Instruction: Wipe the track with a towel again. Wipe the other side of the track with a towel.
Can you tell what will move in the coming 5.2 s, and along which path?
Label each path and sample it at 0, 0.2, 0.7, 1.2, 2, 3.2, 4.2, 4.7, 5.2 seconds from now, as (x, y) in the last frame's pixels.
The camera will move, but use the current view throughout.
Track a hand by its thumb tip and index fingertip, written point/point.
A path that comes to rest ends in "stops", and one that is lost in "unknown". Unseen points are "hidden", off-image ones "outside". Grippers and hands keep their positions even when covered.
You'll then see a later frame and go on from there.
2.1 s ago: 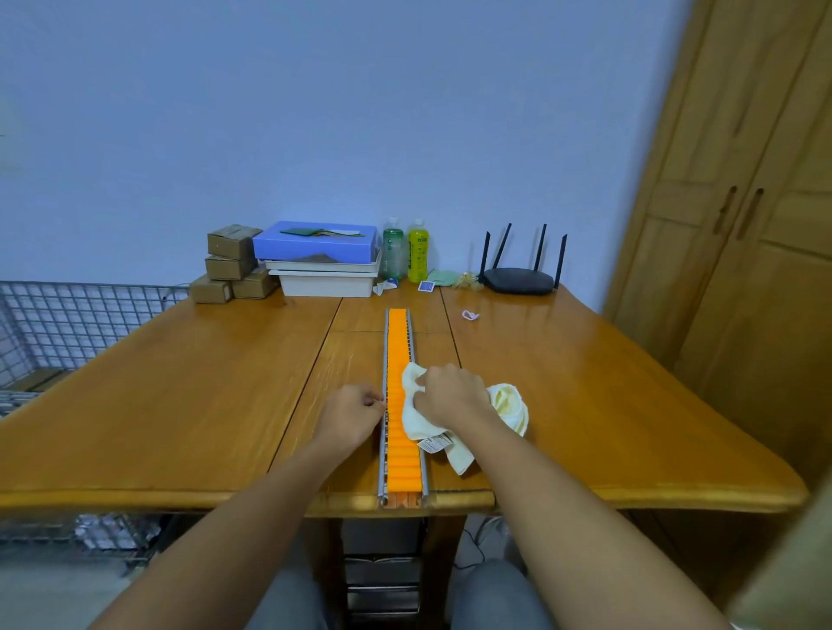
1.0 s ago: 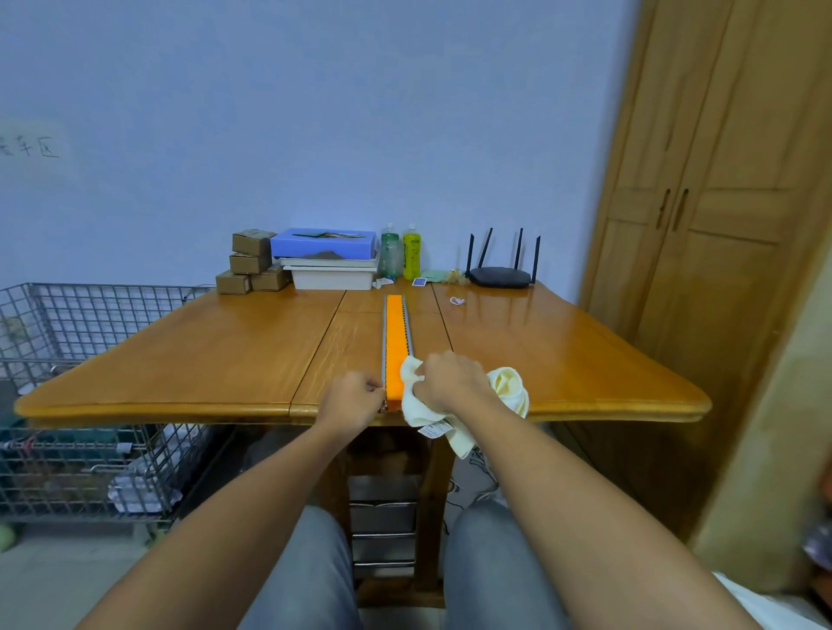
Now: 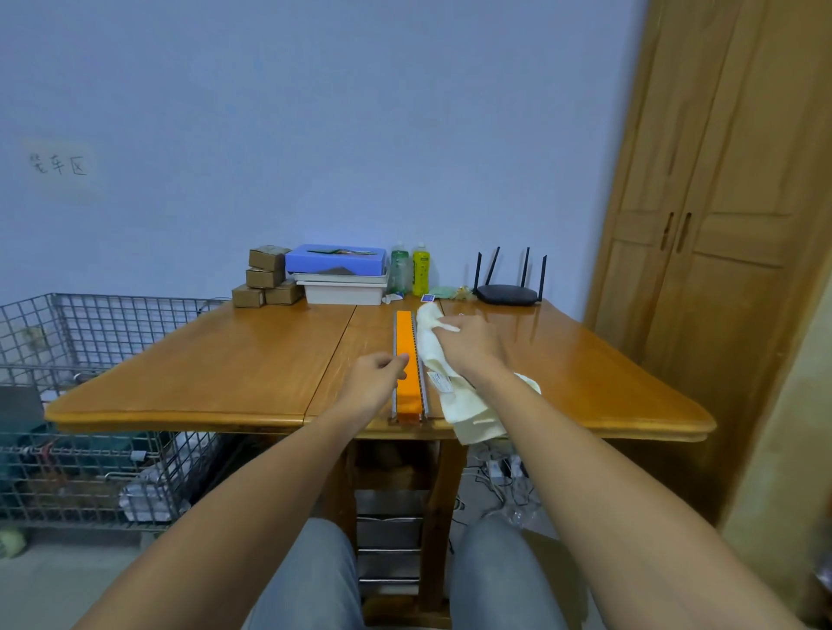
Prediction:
pale yellow towel: (458, 381) (433, 346) (401, 308) (352, 322) (365, 332) stops
left hand: (404, 351)/(410, 370) (406, 307)/(416, 323) (399, 271)/(401, 256) (374, 297)/(373, 279) (382, 309)/(383, 294) (390, 320)/(385, 301) (391, 317)/(391, 313) (386, 316)/(381, 312) (385, 312)/(379, 316)
right hand: (436, 327)/(430, 319) (419, 292)/(416, 290) (408, 259)/(396, 260) (430, 302)/(421, 306) (415, 315)/(413, 320) stops

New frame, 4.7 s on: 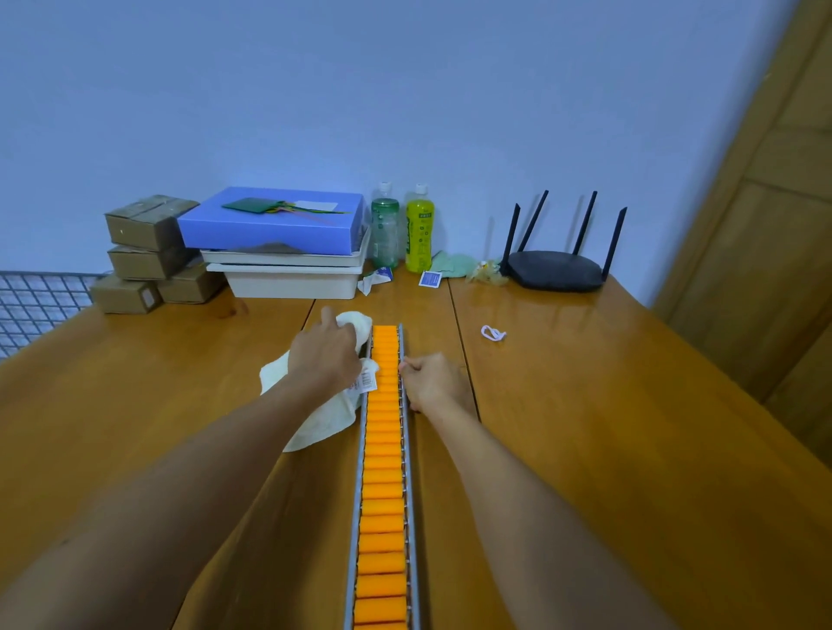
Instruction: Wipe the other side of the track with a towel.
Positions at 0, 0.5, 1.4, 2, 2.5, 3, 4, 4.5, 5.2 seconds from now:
pale yellow towel: (318, 386) (319, 384) (308, 425) (289, 505) (272, 574) outside outside outside outside
left hand: (355, 351)/(346, 339) (354, 341)/(344, 342) (362, 377)/(364, 357) (357, 444)/(363, 412) (350, 505)/(358, 463) (343, 581)/(350, 524) outside outside outside
right hand: (403, 359)/(400, 359) (405, 359)/(402, 357) (405, 369)/(397, 364) (411, 435)/(403, 420) (414, 491)/(401, 496) (428, 553)/(411, 575) outside outside outside

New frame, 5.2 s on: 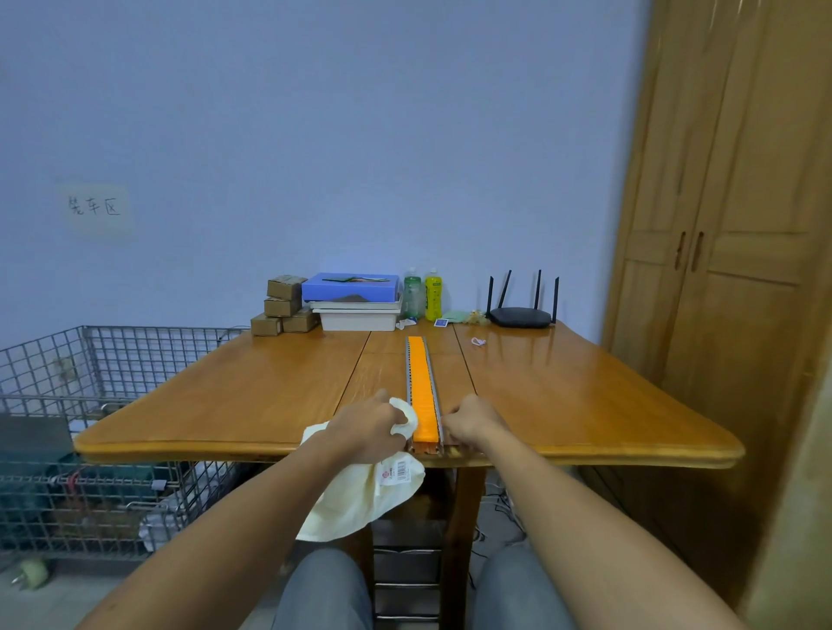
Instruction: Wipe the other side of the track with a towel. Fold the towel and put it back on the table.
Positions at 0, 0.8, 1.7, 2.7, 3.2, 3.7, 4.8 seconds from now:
pale yellow towel: (360, 475) (388, 432) (428, 361) (432, 364) (430, 334) (436, 332) (419, 326)
left hand: (405, 432)/(407, 413) (407, 377)/(415, 368) (412, 326)/(398, 325) (432, 313)/(436, 306) (408, 282)/(412, 280) (399, 288)/(410, 286) (394, 308)/(400, 304)
right hand: (447, 419)/(448, 434) (436, 390)/(430, 380) (442, 349)/(441, 331) (443, 338)/(438, 325) (454, 315)/(449, 314) (473, 278)/(459, 308) (417, 355)/(421, 301)

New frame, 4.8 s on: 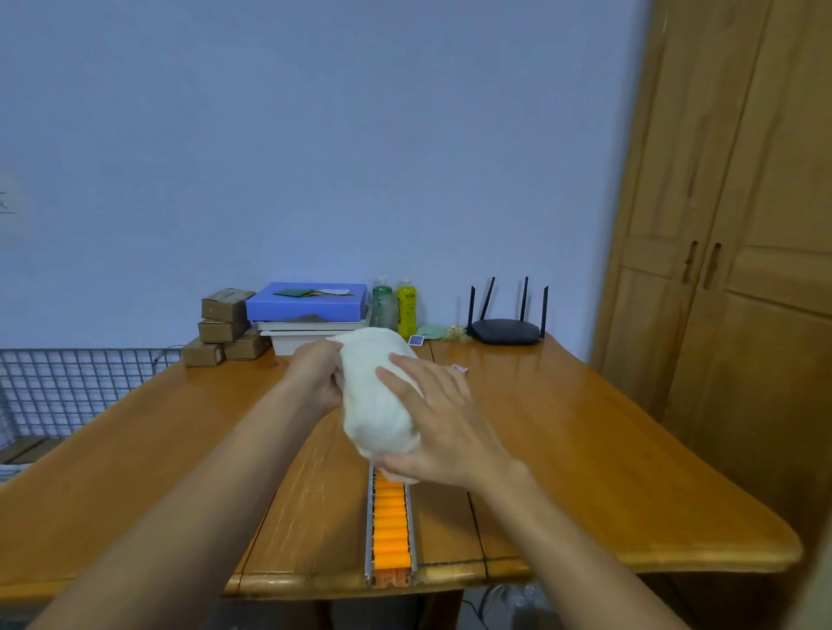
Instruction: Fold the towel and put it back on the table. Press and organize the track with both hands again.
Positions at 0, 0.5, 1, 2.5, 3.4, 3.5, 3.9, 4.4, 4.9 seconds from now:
pale yellow towel: (380, 396) (410, 421) (395, 397) (426, 374) (483, 455) (488, 470) (493, 489) stops
left hand: (346, 367)/(356, 357) (398, 348)/(395, 337) (362, 314)/(380, 321) (392, 357)/(380, 335) (451, 422)/(446, 394) (454, 433)/(450, 406) (456, 458)/(448, 435) (436, 433)/(427, 429) (366, 425)/(370, 418)
right hand: (376, 449)/(382, 367) (418, 378)/(404, 359) (416, 389)/(412, 352) (467, 317)/(463, 332) (510, 399)/(509, 410) (513, 411)/(513, 423) (512, 437)/(524, 432) (519, 413)/(530, 417) (416, 383)/(427, 371)

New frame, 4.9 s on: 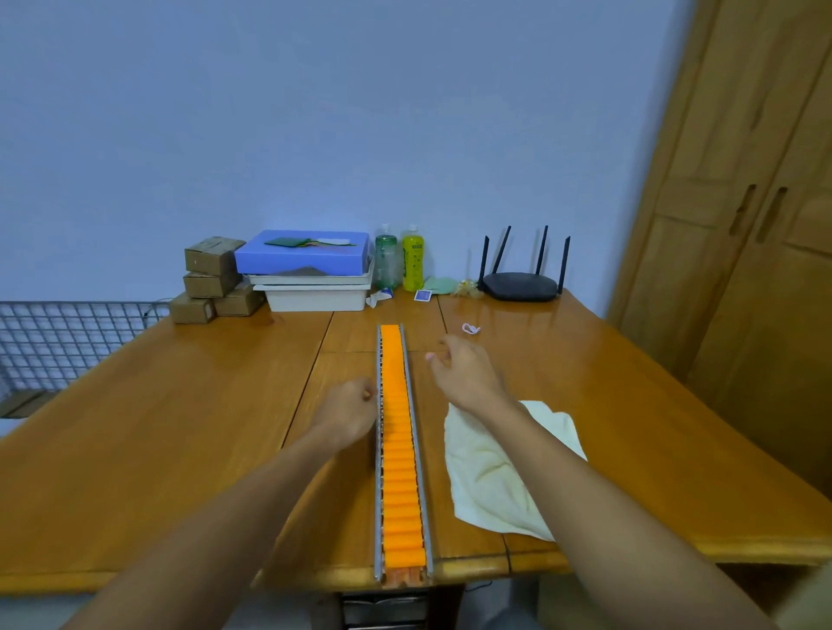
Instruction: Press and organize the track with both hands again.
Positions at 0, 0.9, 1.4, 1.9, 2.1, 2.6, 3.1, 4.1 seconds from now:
left hand: (373, 395)/(377, 386) (377, 342)/(382, 339) (376, 342)/(378, 335) (377, 350)/(378, 345) (376, 355)/(380, 349) (377, 371)/(376, 366) (378, 390)/(377, 379) (378, 439)/(374, 426)
right hand: (429, 351)/(440, 336) (378, 322)/(389, 318) (386, 324)/(393, 326) (386, 337)/(397, 342) (386, 345)/(398, 347) (389, 361)/(401, 363) (399, 378)/(407, 387) (402, 425)/(417, 437)

